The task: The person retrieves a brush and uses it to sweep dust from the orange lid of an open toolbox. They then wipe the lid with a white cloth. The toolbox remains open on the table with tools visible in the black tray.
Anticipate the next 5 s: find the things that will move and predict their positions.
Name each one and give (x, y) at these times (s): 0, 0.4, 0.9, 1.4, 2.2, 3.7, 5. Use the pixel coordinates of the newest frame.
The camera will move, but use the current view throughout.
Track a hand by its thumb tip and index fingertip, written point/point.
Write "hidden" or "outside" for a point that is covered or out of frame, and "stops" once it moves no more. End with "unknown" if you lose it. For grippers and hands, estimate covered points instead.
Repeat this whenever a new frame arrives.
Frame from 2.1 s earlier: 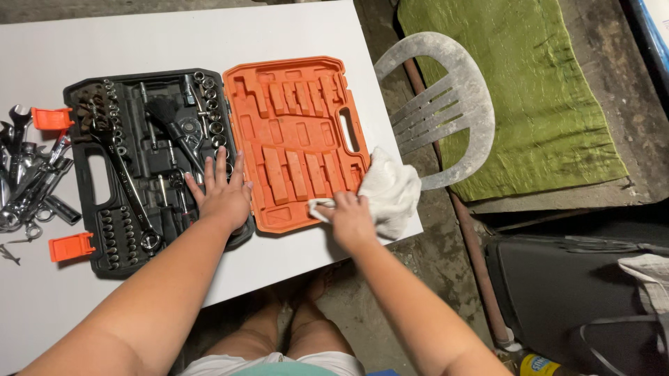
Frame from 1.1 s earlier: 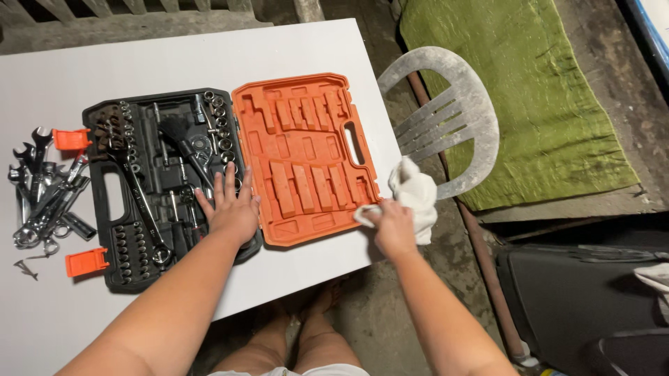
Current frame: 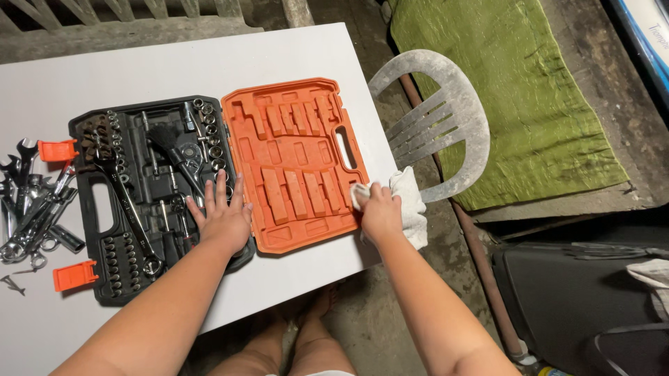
white cloth: (408, 207) (409, 211) (417, 201) (404, 221) (406, 223) (332, 251) (381, 216)
left hand: (248, 206)/(239, 176) (249, 206)/(240, 177) (252, 207)/(243, 177) (252, 207)/(243, 177) (252, 203)/(243, 175) (317, 213)/(310, 209) (355, 246)/(361, 231)
right hand: (368, 210)/(358, 199) (373, 226)/(362, 221) (427, 211)/(423, 190) (385, 233)/(381, 219) (353, 230)/(355, 228) (361, 212)/(345, 201) (482, 157)/(427, 134)

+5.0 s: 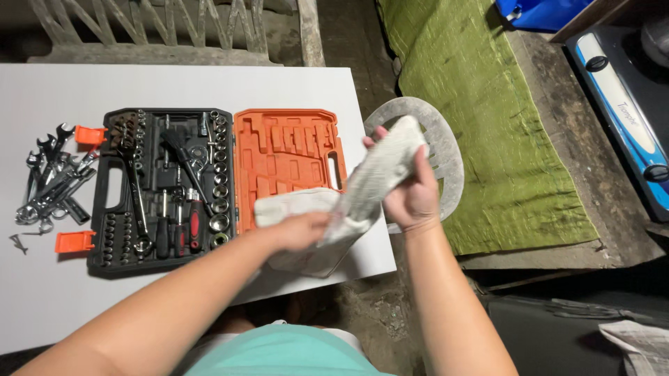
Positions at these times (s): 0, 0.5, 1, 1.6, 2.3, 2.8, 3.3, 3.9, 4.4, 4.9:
white cloth: (350, 204) (394, 223) (380, 221) (383, 219) (375, 235) (374, 224) (370, 232) (357, 225) (354, 234) (350, 223)
left hand: (329, 235)/(337, 225) (276, 248)/(258, 190) (284, 255)/(259, 189) (282, 258)/(261, 188) (281, 256)/(257, 186) (281, 256)/(258, 187) (283, 252)/(260, 183) (275, 252)/(258, 186) (276, 250)/(255, 184) (264, 248)/(244, 187)
right hand: (424, 149)/(387, 133) (356, 184)/(369, 200) (323, 215)/(329, 203) (324, 209)/(325, 205) (309, 231)/(316, 222) (301, 207)/(300, 196) (300, 245)/(305, 236) (283, 203)/(284, 198) (285, 235)/(289, 226) (267, 187)/(270, 183)

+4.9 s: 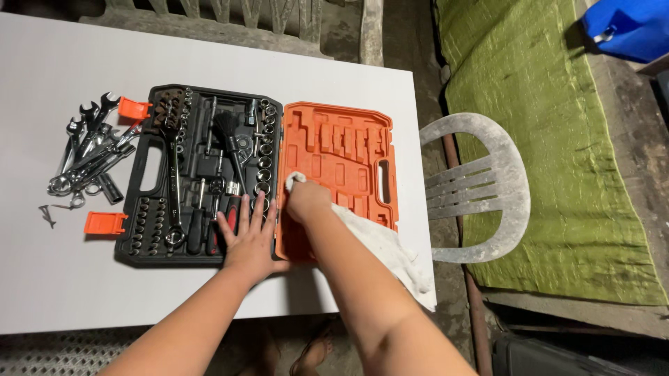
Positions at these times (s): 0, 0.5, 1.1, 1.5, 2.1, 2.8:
white cloth: (384, 252) (374, 262) (398, 261) (406, 252) (363, 246) (367, 245)
right hand: (296, 199)/(299, 194) (294, 252)/(297, 240) (356, 269)/(353, 261) (351, 230)/(361, 225) (287, 214)/(288, 200) (290, 226)/(289, 217)

